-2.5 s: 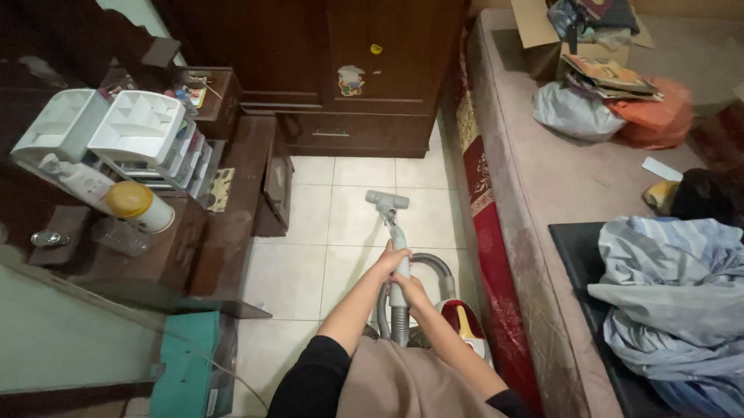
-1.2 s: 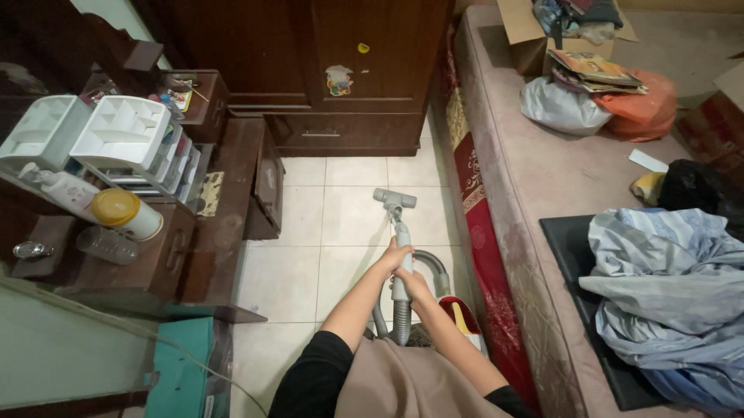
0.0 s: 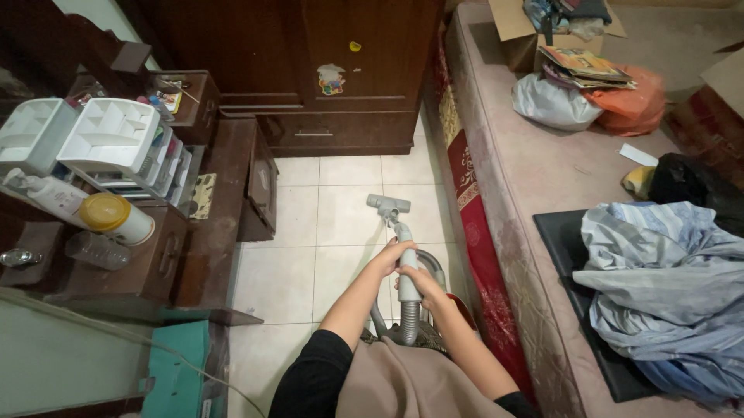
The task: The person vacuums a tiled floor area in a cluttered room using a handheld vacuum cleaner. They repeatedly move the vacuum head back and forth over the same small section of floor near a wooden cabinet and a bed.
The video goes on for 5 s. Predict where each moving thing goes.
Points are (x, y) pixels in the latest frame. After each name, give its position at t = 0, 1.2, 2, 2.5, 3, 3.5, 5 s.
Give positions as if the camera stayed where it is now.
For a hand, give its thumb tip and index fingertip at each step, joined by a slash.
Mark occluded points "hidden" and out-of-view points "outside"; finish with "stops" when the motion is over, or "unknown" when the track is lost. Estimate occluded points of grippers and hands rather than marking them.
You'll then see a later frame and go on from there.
gray vacuum wand with floor head and hose: (403, 233) (384, 238) (365, 236) (371, 238) (362, 235) stops
left hand: (422, 244)/(401, 237) (403, 238)/(390, 238) (384, 240)/(366, 237) (392, 235)/(370, 237) (380, 235)/(360, 233) (384, 240)/(365, 239) (383, 237)/(362, 240)
right hand: (393, 268)/(397, 270) (386, 282)/(387, 282) (368, 288)/(369, 284) (382, 281)/(384, 282) (367, 280)/(370, 281) (367, 288)/(369, 286) (377, 287)/(379, 285)

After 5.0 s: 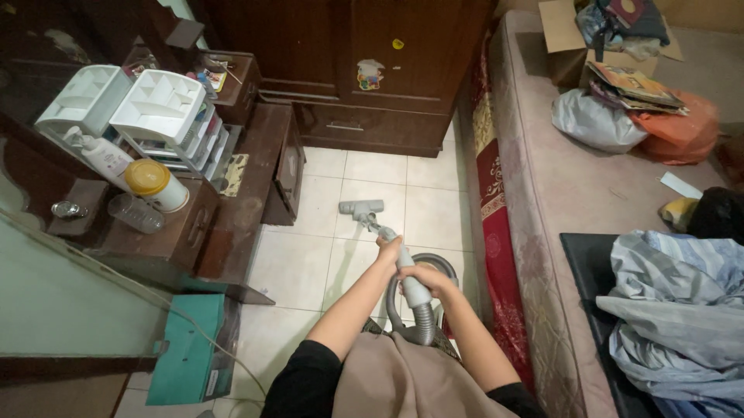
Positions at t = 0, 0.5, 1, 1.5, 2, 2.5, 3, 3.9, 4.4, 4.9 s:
gray vacuum wand with floor head and hose: (387, 233) (385, 232) (384, 234) (396, 235) (388, 233) (404, 235) (400, 232) (410, 232) (407, 233) (422, 235)
left hand: (405, 232)/(383, 233) (401, 231)/(378, 231) (404, 236)/(386, 233) (419, 242)/(404, 236) (409, 244)/(394, 233) (428, 245)/(419, 242) (422, 243)/(406, 233) (434, 242)/(414, 234) (430, 244)/(413, 236) (449, 242)/(437, 240)
right hand: (395, 280)/(397, 278) (390, 276)/(391, 276) (390, 281)/(391, 280) (401, 275)/(404, 276) (387, 277)/(390, 278) (404, 274)/(407, 277) (393, 273)/(397, 273) (402, 270)/(407, 275) (402, 276)/(406, 276) (419, 269)/(424, 274)

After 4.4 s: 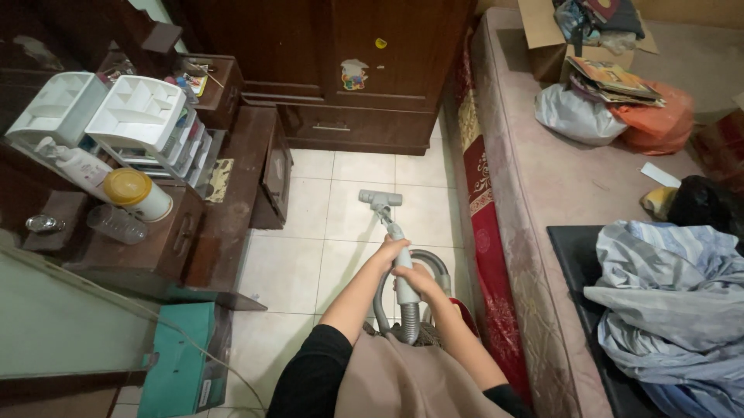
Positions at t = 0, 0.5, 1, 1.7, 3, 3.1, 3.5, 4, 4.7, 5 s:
gray vacuum wand with floor head and hose: (394, 231) (409, 232) (402, 233) (418, 239) (420, 233) (412, 251) (406, 228) (397, 221) (385, 227) (389, 231)
left hand: (417, 241)/(400, 233) (436, 238)/(424, 237) (425, 245)/(410, 237) (439, 247)/(426, 241) (442, 246)/(426, 237) (431, 256)/(430, 261) (421, 239)/(408, 230) (418, 230)/(402, 227) (403, 239)/(384, 231) (407, 238)/(388, 233)
right hand: (390, 273)/(394, 274) (406, 266)/(411, 271) (395, 273)/(400, 274) (412, 276)/(418, 282) (406, 273)/(413, 273) (412, 284)/(422, 274) (385, 263)/(397, 261) (393, 260)/(397, 257) (377, 273)/(381, 267) (389, 274)/(391, 271)

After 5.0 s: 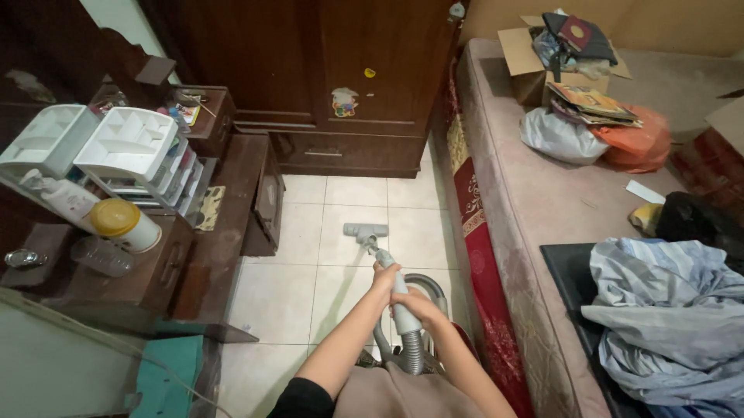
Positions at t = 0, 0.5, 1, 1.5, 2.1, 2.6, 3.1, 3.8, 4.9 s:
gray vacuum wand with floor head and hose: (385, 258) (384, 256) (377, 259) (384, 261) (371, 261) (378, 258) (369, 254) (371, 256) (382, 249)
left hand: (403, 264)/(383, 259) (406, 260)/(382, 255) (399, 268)/(376, 263) (404, 261)/(379, 262) (392, 266)/(370, 261) (401, 258)/(375, 257) (391, 265)/(366, 256) (394, 263)/(374, 259) (406, 261)/(386, 251)
right hand: (387, 302)/(388, 298) (384, 298)/(387, 296) (378, 307)/(380, 304) (391, 306)/(392, 303) (368, 307)/(371, 303) (385, 299)/(389, 298) (371, 301)/(373, 298) (374, 295)/(391, 295) (383, 289)/(386, 290)

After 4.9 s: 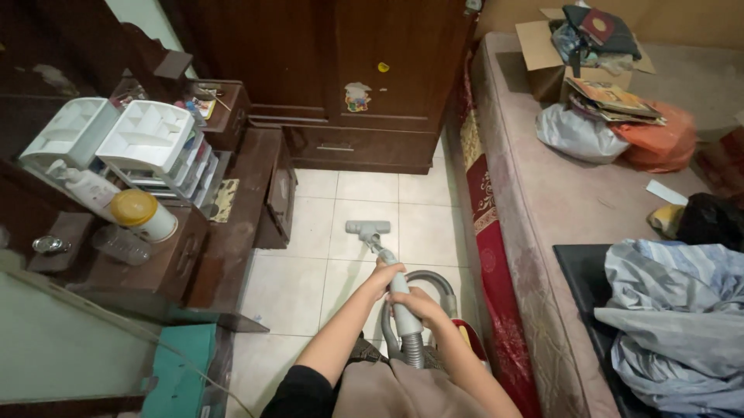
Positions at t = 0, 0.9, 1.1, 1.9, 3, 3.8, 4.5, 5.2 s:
gray vacuum wand with floor head and hose: (387, 257) (393, 254) (396, 255) (401, 256) (408, 258) (405, 259) (397, 260) (385, 256)
left hand: (412, 270)/(392, 257) (418, 266)/(396, 256) (419, 268)/(400, 257) (429, 265)/(404, 257) (425, 270)/(410, 260) (427, 265)/(406, 260) (418, 269)/(400, 262) (405, 263)/(385, 255)
right hand: (386, 300)/(389, 300) (389, 298)/(393, 296) (393, 298)/(396, 298) (394, 297)/(398, 296) (390, 298)/(402, 296) (402, 301)/(406, 299) (396, 305)/(397, 301) (385, 301)/(386, 297)

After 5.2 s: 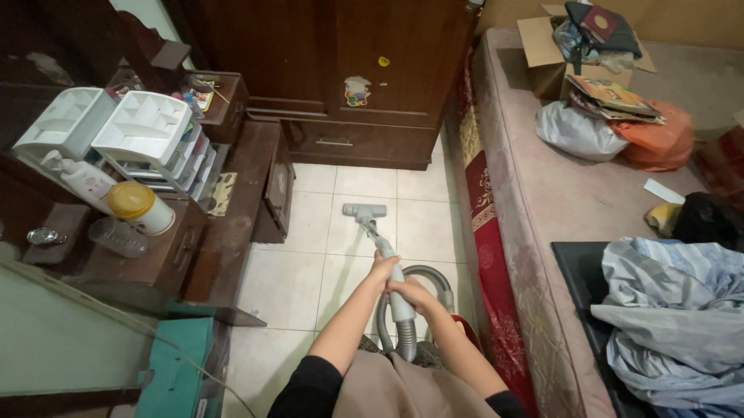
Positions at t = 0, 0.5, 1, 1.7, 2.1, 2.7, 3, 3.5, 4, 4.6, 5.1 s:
gray vacuum wand with floor head and hose: (384, 246) (385, 250) (381, 248) (382, 252) (383, 255) (381, 259) (384, 266) (387, 255) (396, 262) (398, 261) (406, 267)
left hand: (404, 254)/(384, 246) (405, 255)/(384, 251) (402, 252)/(378, 250) (405, 254)/(384, 252) (410, 258)/(395, 255) (405, 269)/(386, 260) (410, 276)/(389, 265) (411, 265)/(389, 253) (419, 274)/(398, 262) (418, 272)/(398, 259) (427, 276)/(406, 264)
right hand: (384, 290)/(385, 287) (388, 293)/(391, 289) (383, 288)/(387, 290) (384, 295)/(391, 296) (385, 291)/(387, 298) (385, 294)/(387, 301) (387, 302)/(390, 309) (386, 290)/(390, 295) (398, 296)/(402, 303) (396, 294)/(400, 300) (406, 297)/(408, 307)

